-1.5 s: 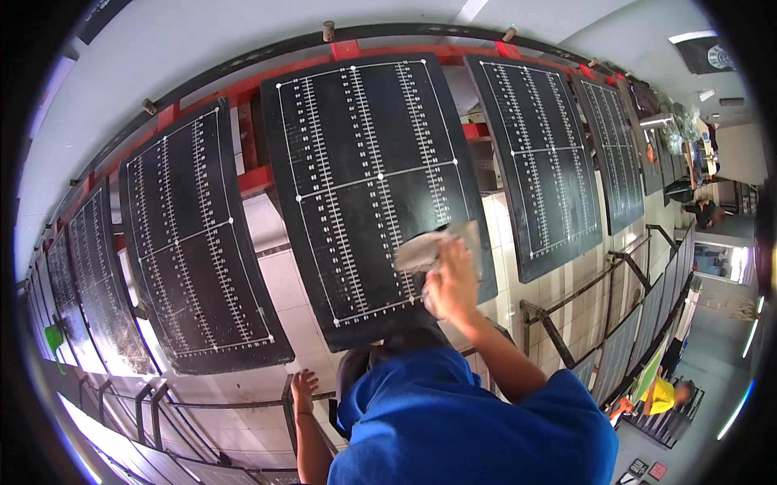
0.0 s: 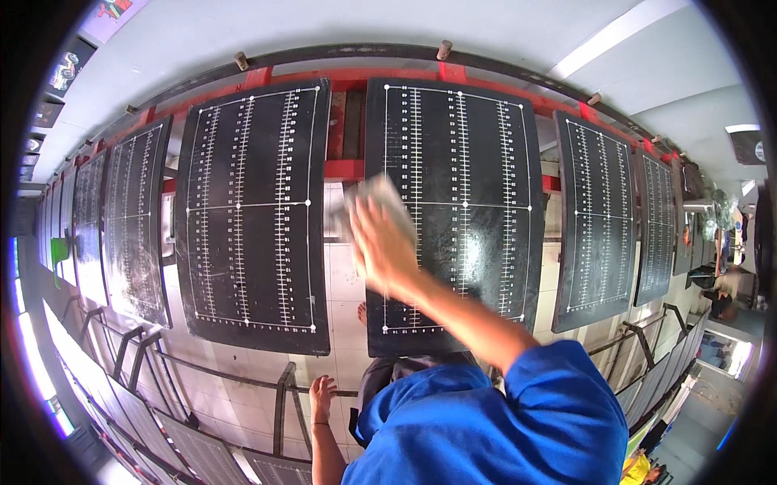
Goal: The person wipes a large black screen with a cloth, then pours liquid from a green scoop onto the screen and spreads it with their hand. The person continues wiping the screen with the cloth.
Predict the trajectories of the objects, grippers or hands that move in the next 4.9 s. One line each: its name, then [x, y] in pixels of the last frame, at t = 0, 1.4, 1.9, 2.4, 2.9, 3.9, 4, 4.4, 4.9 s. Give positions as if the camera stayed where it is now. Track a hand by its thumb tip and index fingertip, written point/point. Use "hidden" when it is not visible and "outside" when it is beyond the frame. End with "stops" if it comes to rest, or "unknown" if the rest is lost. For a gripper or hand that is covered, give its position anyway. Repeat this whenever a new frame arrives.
grey cloth: [374, 209] [515, 306] [401, 318] [346, 329] [503, 303] [390, 326] [459, 295] [378, 299] [393, 86]
left hand: [323, 376]/[328, 375] [325, 362]/[329, 361] [301, 378]/[304, 376] [306, 388]/[310, 388] [317, 370]/[321, 367] [326, 392]/[330, 391] [326, 388]/[330, 385] [333, 386]/[337, 384] [344, 411]/[348, 411]
right hand: [356, 247]/[357, 213] [514, 312]/[537, 294] [409, 334]/[413, 308] [341, 349]/[338, 327] [501, 305]/[513, 285] [397, 347]/[387, 323] [465, 313]/[467, 287] [372, 328]/[370, 300] [392, 80]/[405, 62]

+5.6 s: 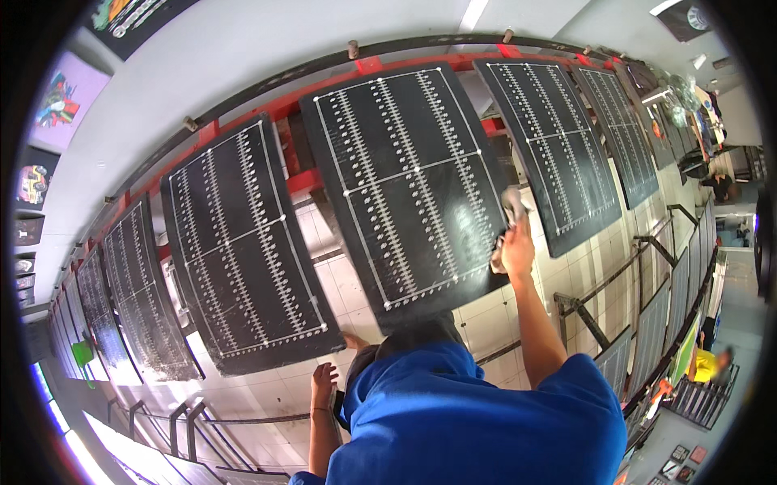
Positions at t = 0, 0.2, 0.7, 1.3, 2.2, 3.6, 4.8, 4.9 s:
grey cloth: [510, 224] [474, 278] [360, 334] [263, 320] [331, 288] [287, 163] [176, 198] [186, 255]
left hand: [327, 364]/[331, 363] [312, 375]/[318, 374] [273, 406]/[278, 404] [254, 405]/[257, 402] [238, 411]/[244, 410] [258, 422]/[267, 423] [245, 414]/[256, 416] [240, 409]/[251, 410]
right hand: [509, 228]/[522, 212] [471, 280]/[483, 264] [370, 324]/[371, 304] [273, 318]/[278, 298] [317, 300]/[332, 286] [284, 183]/[291, 161] [169, 215]/[170, 199] [180, 269]/[176, 251]

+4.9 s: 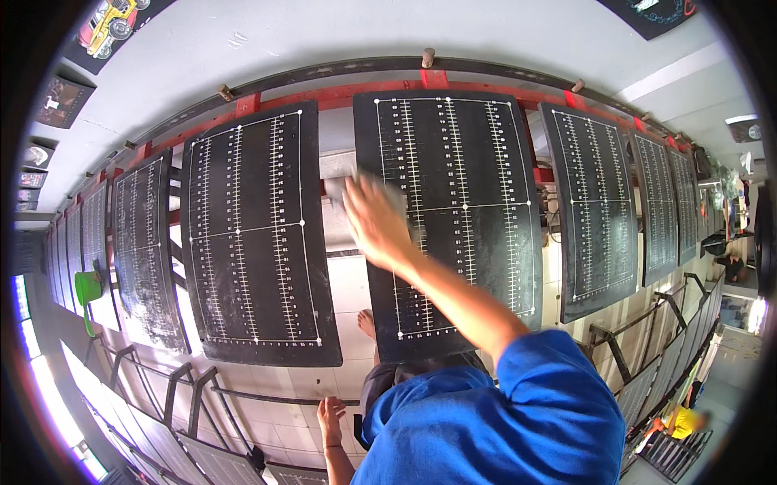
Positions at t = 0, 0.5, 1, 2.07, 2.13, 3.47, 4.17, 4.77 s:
grey cloth: [370, 202] [373, 113] [512, 123] [469, 314] [482, 308] [437, 319] [455, 311] [388, 293]
left hand: [328, 398]/[337, 399] [345, 411]/[352, 414] [330, 396]/[335, 400] [293, 398]/[298, 401] [297, 404]/[301, 407] [303, 371]/[306, 372] [303, 392]/[311, 396] [315, 395]/[323, 397]
right hand: [352, 217]/[351, 192] [357, 128]/[359, 107] [505, 128]/[518, 115] [485, 315]/[484, 294] [508, 310]/[506, 290] [466, 327]/[482, 311] [456, 332]/[462, 311] [402, 304]/[404, 277]

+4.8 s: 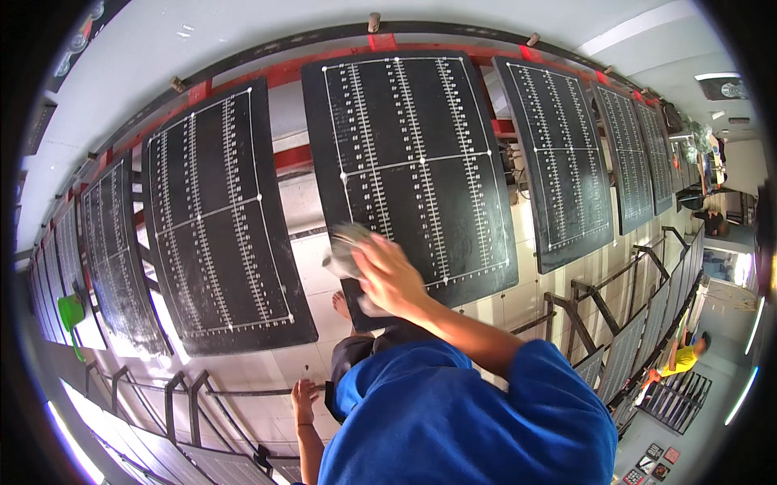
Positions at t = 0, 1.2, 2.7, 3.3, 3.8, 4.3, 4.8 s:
grey cloth: [353, 258] [327, 76] [328, 349] [240, 315] [233, 291] [187, 315] [193, 264]
left hand: [302, 380]/[310, 381] [326, 396]/[332, 395] [211, 374]/[219, 378] [210, 374]/[219, 377] [215, 385]/[225, 387] [214, 384]/[222, 386] [223, 389]/[228, 389]
right hand: [370, 269]/[368, 240] [331, 81]/[338, 61] [342, 343]/[348, 335] [266, 341]/[264, 313] [240, 311]/[233, 280] [194, 340]/[182, 321] [193, 286]/[189, 262]

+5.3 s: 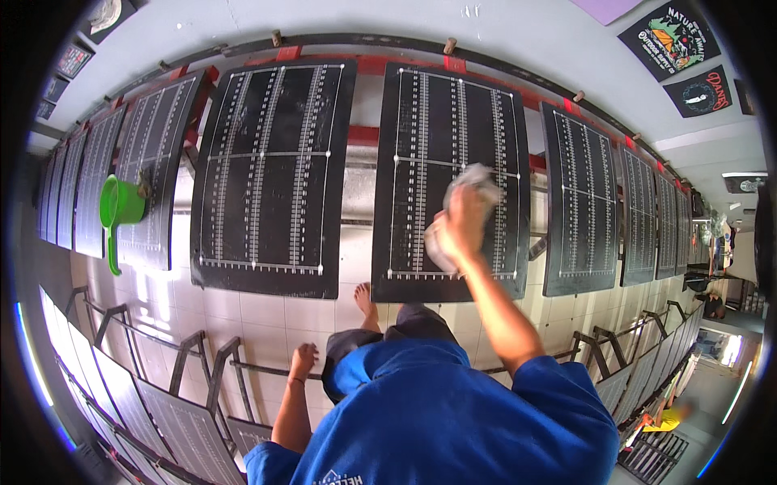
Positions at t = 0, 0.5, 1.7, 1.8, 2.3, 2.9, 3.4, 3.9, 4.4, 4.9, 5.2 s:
grey cloth: [464, 212] [399, 86] [498, 122] [441, 104] [506, 143] [497, 142] [453, 128] [501, 276] [391, 254] [389, 271] [499, 226]
left hand: [312, 342]/[317, 348] [325, 316]/[330, 319] [334, 339]/[340, 343] [333, 348]/[339, 351] [322, 371]/[328, 376] [319, 366]/[324, 373] [298, 325]/[304, 331] [245, 334]/[252, 342] [250, 313]/[257, 320] [247, 325]/[254, 333] [260, 330]/[265, 336]
right hand: [439, 221]/[455, 195] [384, 86]/[394, 65] [486, 119]/[496, 108] [431, 105]/[438, 94] [490, 145]/[499, 125] [489, 143]/[501, 125] [458, 128]/[467, 113] [508, 278]/[525, 274] [379, 268]/[395, 247] [383, 286]/[389, 261] [475, 228]/[492, 213]

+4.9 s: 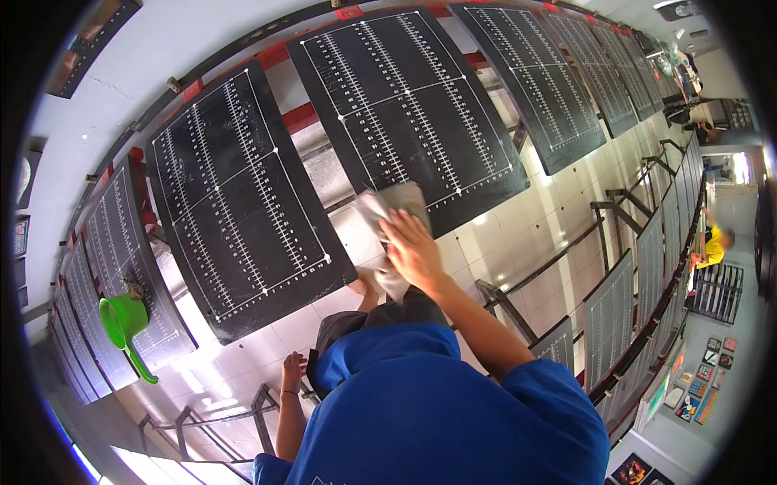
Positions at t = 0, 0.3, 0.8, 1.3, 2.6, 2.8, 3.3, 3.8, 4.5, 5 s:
grey cloth: [392, 224] [473, 132] [495, 186] [358, 163] [535, 168] [483, 177] [456, 172] [479, 157] [441, 116] [499, 113]
left hand: [293, 351]/[303, 355] [307, 349]/[315, 351] [308, 347]/[319, 349] [298, 333]/[306, 334] [310, 322]/[318, 326] [304, 337]/[312, 340] [306, 340]/[310, 342] [311, 326]/[317, 330] [315, 343]/[321, 345] [332, 364]/[339, 363]
right hand: [394, 241]/[387, 215] [451, 144]/[459, 123] [479, 203]/[494, 179] [345, 181]/[338, 153] [557, 179]/[565, 155] [504, 195]/[513, 170] [426, 188]/[432, 167] [467, 173]/[484, 150] [438, 121]/[440, 120] [479, 116]/[488, 102]

